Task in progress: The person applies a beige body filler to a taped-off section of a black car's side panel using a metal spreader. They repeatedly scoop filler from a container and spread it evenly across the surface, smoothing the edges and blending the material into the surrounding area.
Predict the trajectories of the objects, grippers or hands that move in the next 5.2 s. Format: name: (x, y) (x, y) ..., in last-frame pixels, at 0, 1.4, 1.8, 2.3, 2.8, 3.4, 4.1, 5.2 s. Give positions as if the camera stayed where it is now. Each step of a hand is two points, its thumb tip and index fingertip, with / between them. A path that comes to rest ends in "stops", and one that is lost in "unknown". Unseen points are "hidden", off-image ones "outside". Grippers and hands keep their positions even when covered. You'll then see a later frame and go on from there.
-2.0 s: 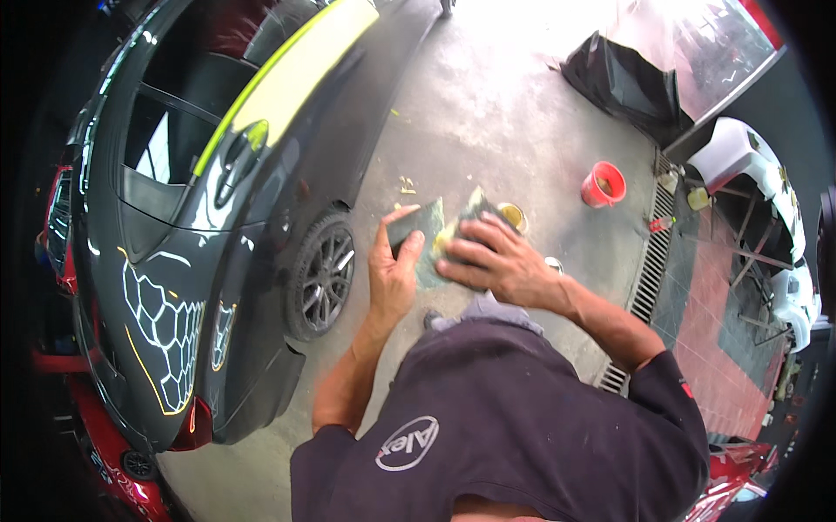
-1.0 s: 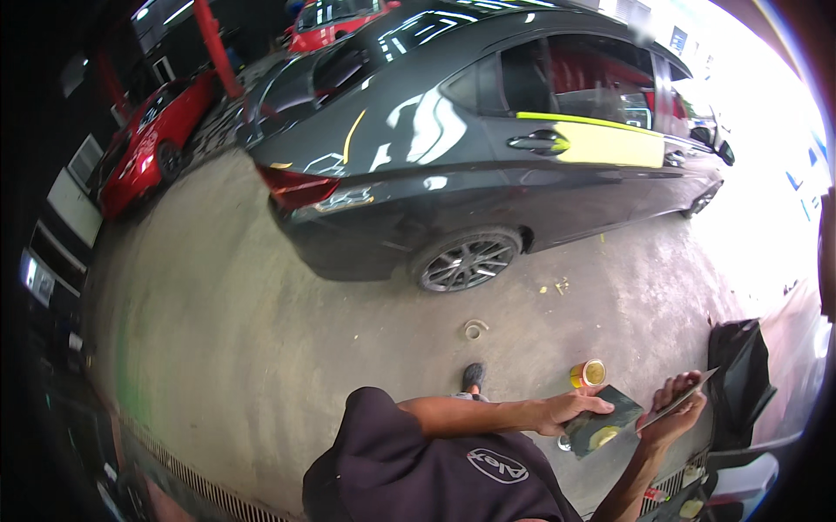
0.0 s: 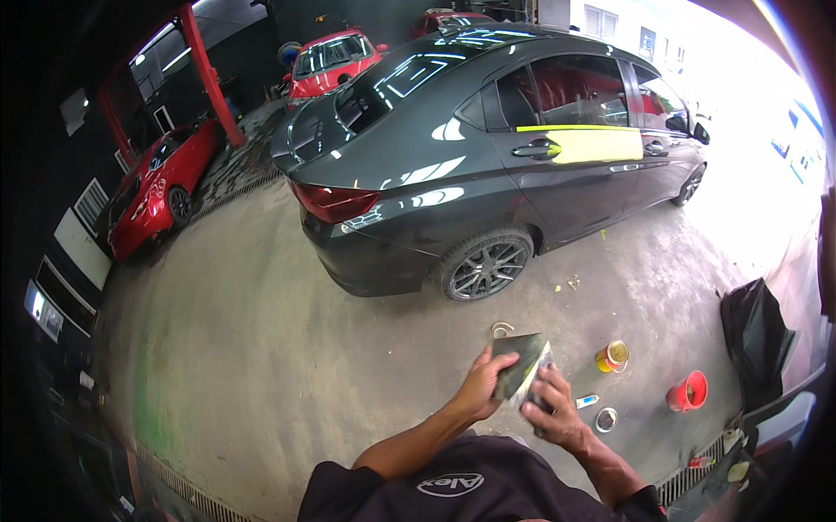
dark metal spreader with filler: (517, 359) (372, 374) (402, 392) (443, 369) (466, 413) (434, 409) (401, 415) (382, 389)
speckled metal spreader: (537, 381) (338, 434) (416, 416) (468, 447) (508, 462) (424, 451) (435, 450) (420, 453)
left hand: (509, 352)/(512, 339) (357, 382)/(367, 368) (391, 377)/(409, 369) (440, 363)/(458, 350) (461, 400)/(482, 382) (431, 406)/(445, 391) (396, 405)/(407, 388) (378, 383)/(386, 363)
right hand: (523, 414)/(517, 405) (355, 464)/(320, 445) (420, 443)/(416, 420) (433, 455)/(420, 435) (476, 483)/(466, 458) (421, 486)/(396, 461) (419, 478)/(394, 453) (403, 478)/(376, 452)

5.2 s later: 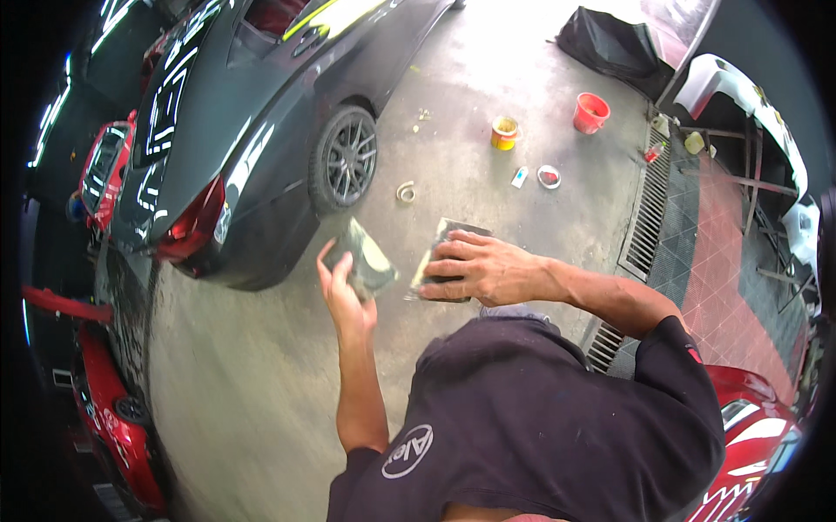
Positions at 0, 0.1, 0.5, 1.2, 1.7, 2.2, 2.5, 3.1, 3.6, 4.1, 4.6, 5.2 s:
dark metal spreader with filler: (363, 260) (371, 249) (387, 261) (401, 265) (449, 322) (401, 276) (359, 259) (398, 265) (395, 254) (417, 228) (446, 142) (486, 106)
speckled metal spreader: (447, 260) (415, 281) (443, 234) (435, 276) (447, 192) (435, 229) (457, 269) (460, 254) (433, 282) (447, 197) (484, 144) (513, 92)
left hand: (354, 257)/(343, 238) (361, 253)/(355, 234) (376, 256)/(366, 236) (394, 268)/(387, 247) (425, 304)/(440, 275) (376, 267)/(375, 246) (353, 255)/(343, 236) (384, 264)/(376, 245) (392, 263)/(386, 242) (402, 223)/(401, 211) (441, 149)/(437, 140) (477, 99)/(476, 93)
right hand: (463, 300)/(418, 299) (450, 316)/(406, 317) (474, 277)/(433, 274) (463, 315)/(429, 313) (452, 186)/(446, 177) (461, 264)/(422, 258) (475, 300)/(434, 304) (479, 286)/(435, 289) (465, 315)/(419, 314) (475, 220)/(446, 197) (507, 179)/(481, 154) (521, 115)/(499, 93)

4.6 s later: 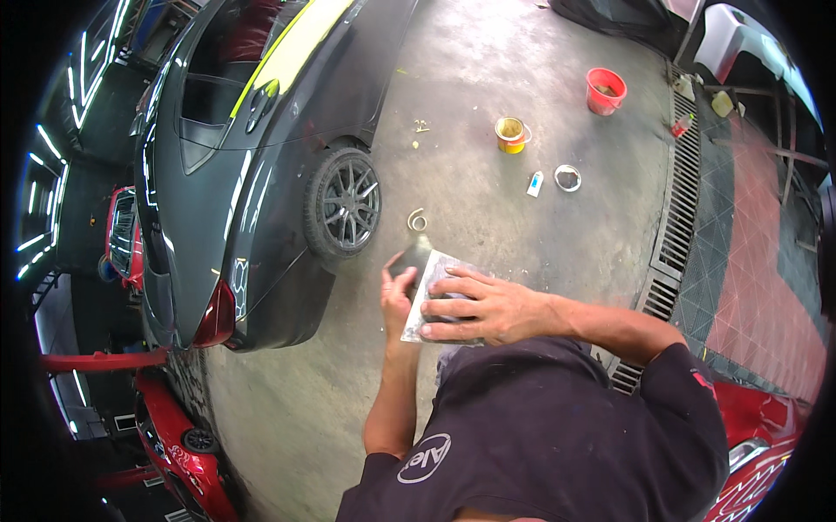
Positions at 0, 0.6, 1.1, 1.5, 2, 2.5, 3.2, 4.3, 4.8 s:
dark metal spreader with filler: (413, 261) (458, 187) (393, 100) (365, 78) (356, 44) (334, 44) (312, 48) (273, 54) (263, 73)
speckled metal spreader: (441, 299) (489, 166) (401, 95) (391, 67) (383, 27) (368, 25) (343, 33) (375, 37) (358, 22)
left hand: (408, 275)/(403, 258) (446, 179)/(445, 166) (389, 104)/(390, 96) (354, 80)/(354, 75) (351, 41)/(351, 38) (332, 41)/(330, 40) (309, 45)/(309, 42) (268, 48)/(267, 48) (258, 68)/(256, 68)
right hand: (474, 332)/(432, 331) (503, 200)/(468, 179) (413, 130)/(385, 104) (403, 86)/(372, 75) (394, 39)/(371, 30) (372, 35)/(351, 31) (347, 44)/(326, 42) (380, 28)/(373, 39) (357, 30)/(356, 22)

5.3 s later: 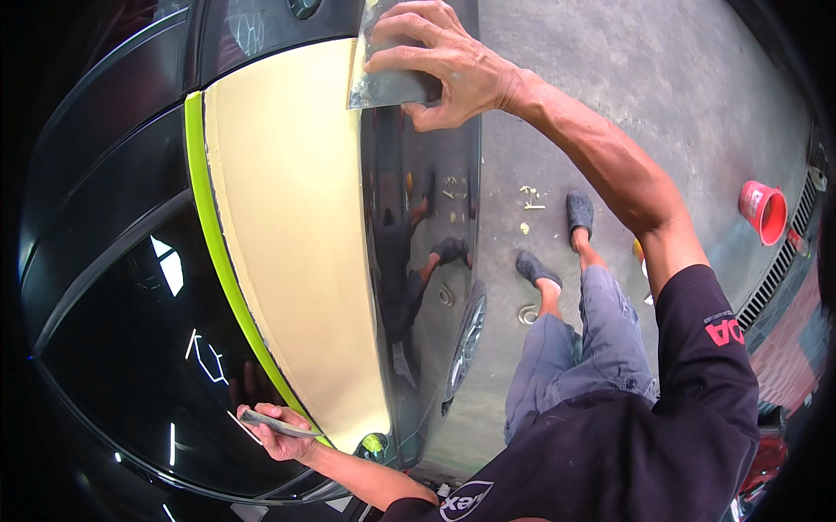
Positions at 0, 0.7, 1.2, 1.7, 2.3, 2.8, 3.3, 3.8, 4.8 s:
dark metal spreader with filler: (277, 424) (277, 424) (277, 423) (274, 424) (272, 418) (269, 413) (267, 412) (411, 368) (253, 386)
speckled metal spreader: (389, 63) (396, 59) (384, 69) (384, 124) (390, 192) (395, 230) (393, 273) (465, 378) (398, 68)
left hand: (260, 426)/(242, 402) (260, 426)/(243, 402) (264, 427)/(243, 399) (262, 427)/(241, 399) (253, 421)/(232, 392) (250, 417)/(229, 389) (250, 419)/(228, 389) (399, 371)/(383, 338) (238, 402)/(214, 381)
right hand: (419, 99)/(372, 71) (420, 94)/(374, 68) (414, 106)/(369, 82) (411, 160)/(368, 139) (409, 226)/(374, 212) (408, 265)/(378, 256) (407, 302)/(383, 296) (469, 393)/(457, 409) (427, 91)/(405, 65)

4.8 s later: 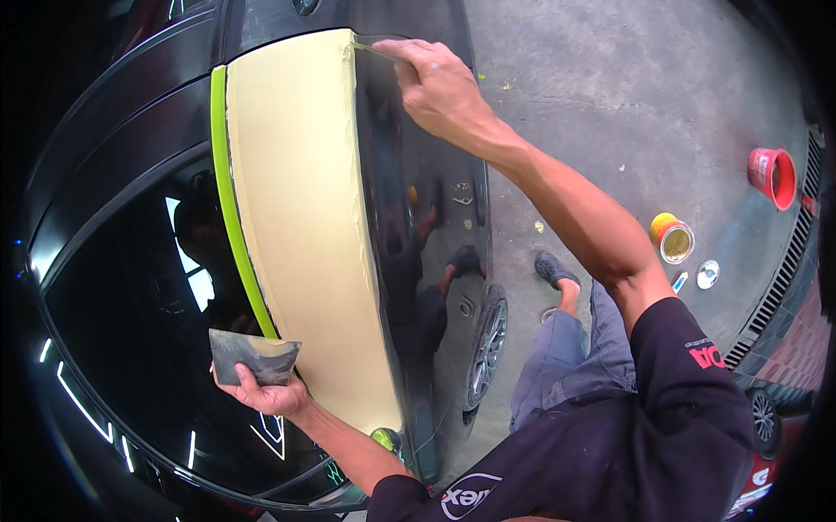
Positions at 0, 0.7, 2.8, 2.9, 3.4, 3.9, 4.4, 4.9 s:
speckled metal spreader: (379, 52) (358, 54) (351, 83) (351, 87) (361, 142) (367, 212) (380, 287) (397, 252)
right hand: (404, 68)/(385, 50) (382, 70)/(357, 49) (375, 103)/(346, 77) (374, 106)/(346, 81) (383, 167)/(347, 137) (372, 241)/(355, 211) (390, 314)/(366, 289) (424, 271)/(395, 248)

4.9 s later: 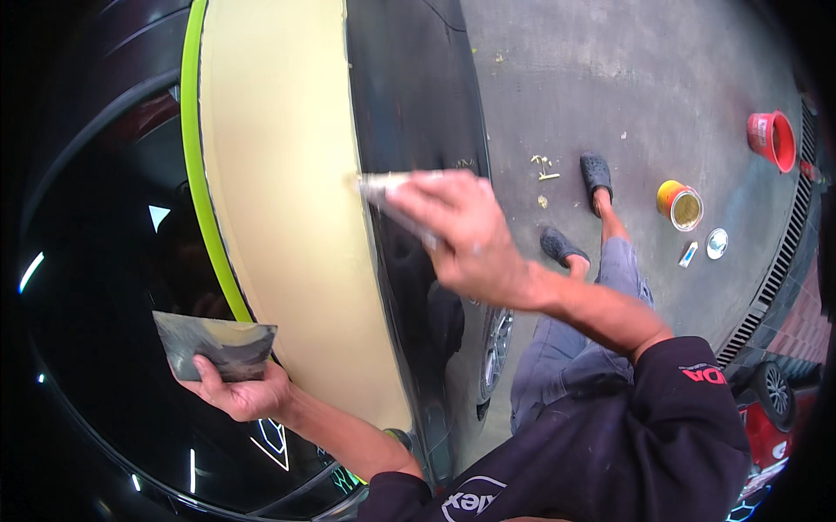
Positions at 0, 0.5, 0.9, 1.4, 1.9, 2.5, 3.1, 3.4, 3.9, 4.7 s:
dark metal spreader with filler: (217, 347) (226, 359) (222, 360) (213, 351) (203, 333) (197, 329) (405, 311) (436, 291) (234, 374) (237, 386)
speckled metal spreader: (398, 202) outside (344, 20) (352, 134) (380, 249) (393, 310) (494, 323) (521, 274) (400, 19) (343, 3)
left hand: (193, 363)/(175, 334) (209, 367)/(185, 340) (206, 365)/(182, 333) (191, 368)/(176, 342) (183, 357)/(175, 333) (180, 353)/(168, 330) (379, 330)/(352, 289) (402, 291)/(392, 258) (215, 389)/(199, 367) (217, 395)/(205, 375)
right hand: (432, 226)/(396, 194) (376, 2)/outside (371, 36)/(339, 9) (385, 153)/(344, 124) (403, 274)/(363, 250) (404, 335)/(374, 318) (500, 366)/(488, 374) (527, 307)/(506, 307) (432, 42)/(408, 7) (375, 21)/outside

